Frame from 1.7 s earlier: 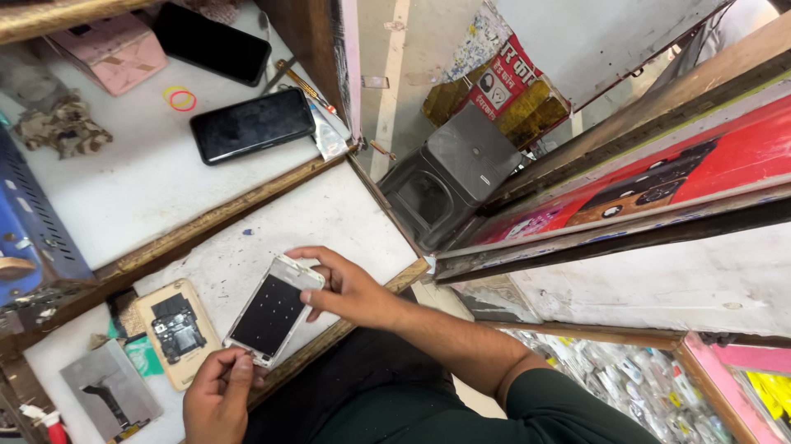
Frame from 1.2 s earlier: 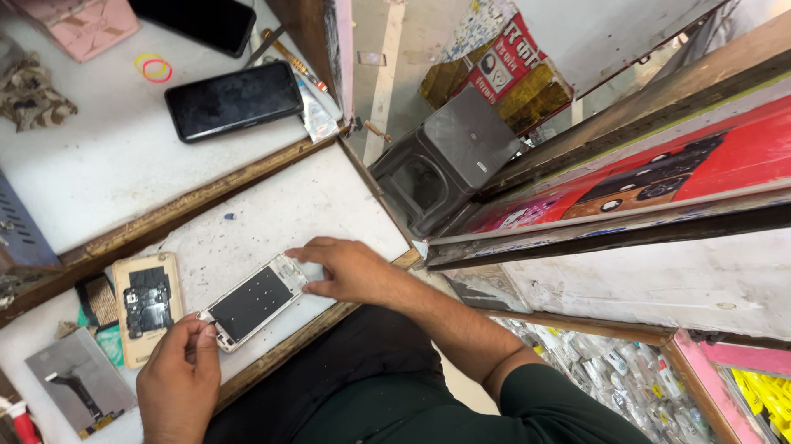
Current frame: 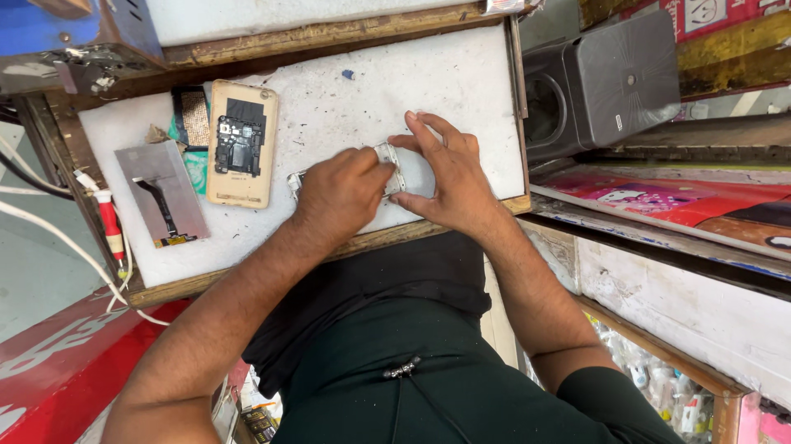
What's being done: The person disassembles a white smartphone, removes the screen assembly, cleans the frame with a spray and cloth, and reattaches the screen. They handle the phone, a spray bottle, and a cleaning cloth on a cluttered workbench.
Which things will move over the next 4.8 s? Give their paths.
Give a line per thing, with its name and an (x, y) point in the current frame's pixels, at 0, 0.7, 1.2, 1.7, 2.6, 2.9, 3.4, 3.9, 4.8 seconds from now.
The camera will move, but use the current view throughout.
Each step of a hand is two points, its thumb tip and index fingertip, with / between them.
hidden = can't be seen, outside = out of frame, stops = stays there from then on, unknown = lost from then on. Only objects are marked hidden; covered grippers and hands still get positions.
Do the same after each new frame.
white smartphone frame: (346, 180) (348, 179) (348, 179) (349, 179) (348, 180) (347, 179) (356, 181) (354, 151) (362, 156)
left hand: (384, 179)/(391, 167) (382, 177)/(390, 166) (376, 169)/(384, 158) (378, 169)/(386, 161) (386, 163)/(385, 154) (383, 166)/(383, 160) (361, 174)/(358, 168) (400, 166)/(391, 162) (357, 142)/(347, 145)
right hand: (393, 202)/(410, 112) (394, 203)/(407, 115) (395, 204)/(406, 116) (395, 204)/(411, 115) (394, 204)/(414, 117) (394, 204)/(413, 116) (394, 204)/(403, 133) (397, 194)/(413, 141) (388, 211)/(414, 148)

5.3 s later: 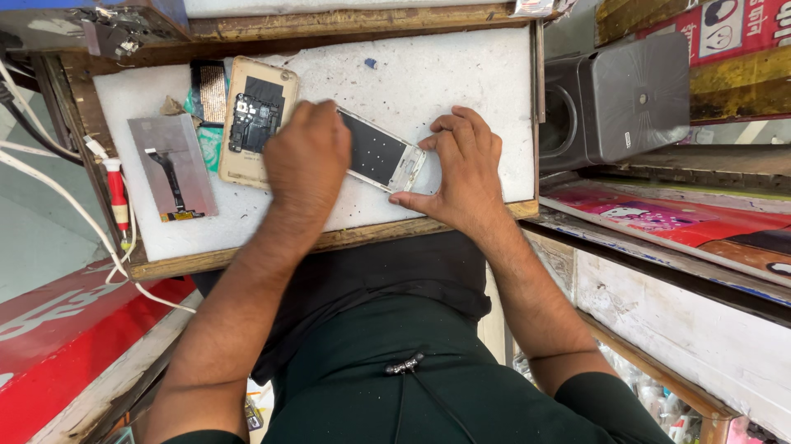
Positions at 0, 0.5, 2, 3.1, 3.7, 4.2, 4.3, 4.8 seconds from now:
white smartphone frame: (370, 150) (373, 147) (325, 136) (378, 127) (382, 126) (387, 120) stops
left hand: (346, 120)/(336, 112) (373, 135)/(366, 134) (320, 134)/(316, 131) (367, 104)/(364, 87) (371, 101)/(368, 87) (374, 98)/(371, 84) (388, 106)/(384, 93) (383, 103)/(381, 92)
right hand: (394, 204)/(425, 145) (395, 201)/(423, 144) (357, 133)/(349, 115) (388, 134)/(382, 104) (395, 129)/(387, 100) stops

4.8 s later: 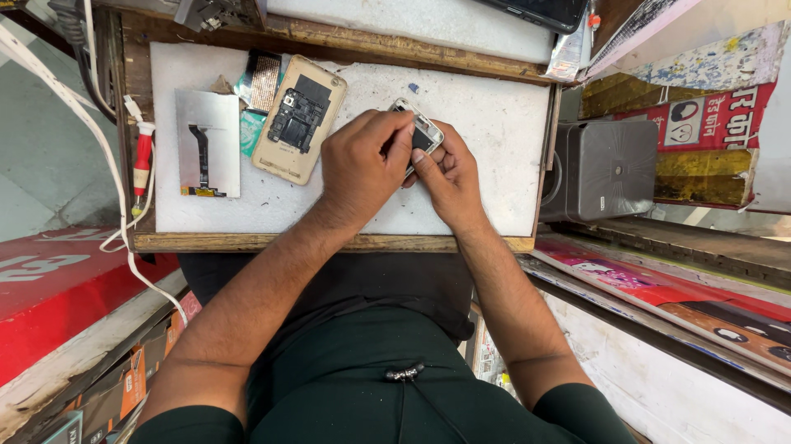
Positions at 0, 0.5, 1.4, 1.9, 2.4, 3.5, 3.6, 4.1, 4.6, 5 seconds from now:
white smartphone frame: (412, 141) (413, 142) (416, 139) (415, 133) (417, 131) stops
left hand: (410, 127)/(410, 117) (411, 126)/(409, 118) (414, 130)/(414, 120) (422, 138)/(419, 126) (428, 149)/(430, 136) (430, 140)/(429, 129) (429, 141)/(429, 131) (427, 143)/(429, 131) (428, 139)/(430, 131) (427, 137)/(429, 126)
right hand: (416, 152)/(413, 124) (417, 153)/(414, 126) (416, 151)/(414, 124) (419, 152)/(417, 126) (417, 155)/(419, 124) (413, 157)/(410, 138) stops

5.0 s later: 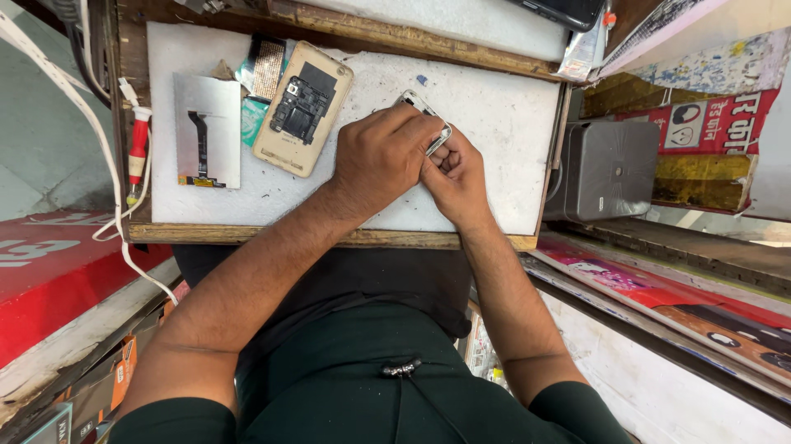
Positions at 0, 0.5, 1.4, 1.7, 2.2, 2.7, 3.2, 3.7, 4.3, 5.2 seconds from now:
white smartphone frame: (423, 120) (423, 121) (427, 123) (424, 124) (408, 163) (414, 170) (414, 177) (415, 180) stops
left hand: (433, 132)/(435, 121) (436, 134)/(434, 126) (432, 140)/(439, 129) (436, 139)/(441, 117) (381, 107)/(393, 98) (420, 135)/(424, 98) (423, 130)/(428, 118) (421, 130)/(424, 118) (431, 137)/(433, 126) (425, 128)/(428, 117)

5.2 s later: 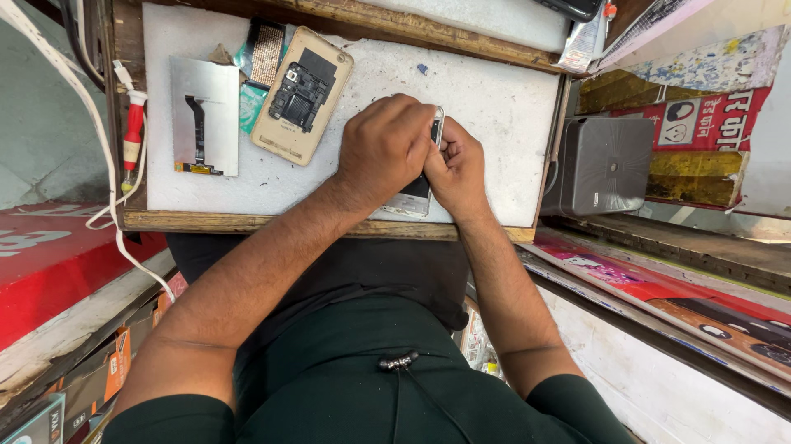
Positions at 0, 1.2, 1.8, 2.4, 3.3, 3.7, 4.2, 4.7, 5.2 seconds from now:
white smartphone frame: (418, 171) (417, 171) (420, 171) (421, 161) (437, 420) (460, 128) (464, 107) (452, 107) (428, 123)
crumpled brown patterned cloth: hidden hidden hidden hidden hidden hidden hidden (473, 94) (443, 61)
left hand: (425, 119)/(427, 108) (427, 129)/(433, 119) (428, 127)/(432, 120) (414, 125)/(413, 118) (359, 181)/(354, 175) (370, 143)/(356, 109) unknown
right hand: (425, 138)/(416, 133) (423, 139)/(415, 134) (426, 140)/(418, 132) (437, 137)/(425, 122) (514, 437)/(481, 414) (495, 99)/(461, 77) (513, 66)/(473, 23) (500, 67)/(447, 38) (460, 64)/(405, 71)

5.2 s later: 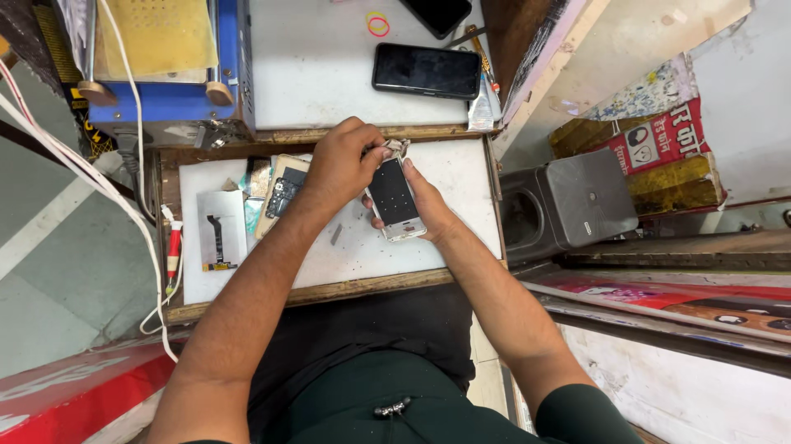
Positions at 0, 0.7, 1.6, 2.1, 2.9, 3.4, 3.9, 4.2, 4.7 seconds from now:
white smartphone frame: (394, 195) (398, 197) (410, 166) (418, 172) (432, 164) (442, 168) (455, 169) (453, 169) (438, 178)
crumpled brown patterned cloth: (394, 148) (407, 130) (421, 194) (395, 143) (378, 155) (355, 147) stops
left hand: (392, 151)/(386, 145) (407, 148)/(400, 139) (422, 219)/(431, 205) (399, 171)/(397, 164) (353, 150)/(357, 145) (394, 284)/(404, 246) (415, 393)/(443, 373) (418, 306)/(427, 271) (450, 326)/(463, 297)
right hand: (406, 146)/(367, 162) (409, 145)/(366, 168) (450, 131)/(394, 114) (439, 139)/(406, 119) (443, 146)/(436, 107) (460, 147)/(453, 116) (490, 141)/(464, 113) (485, 141)/(457, 114) (477, 143)/(435, 123)

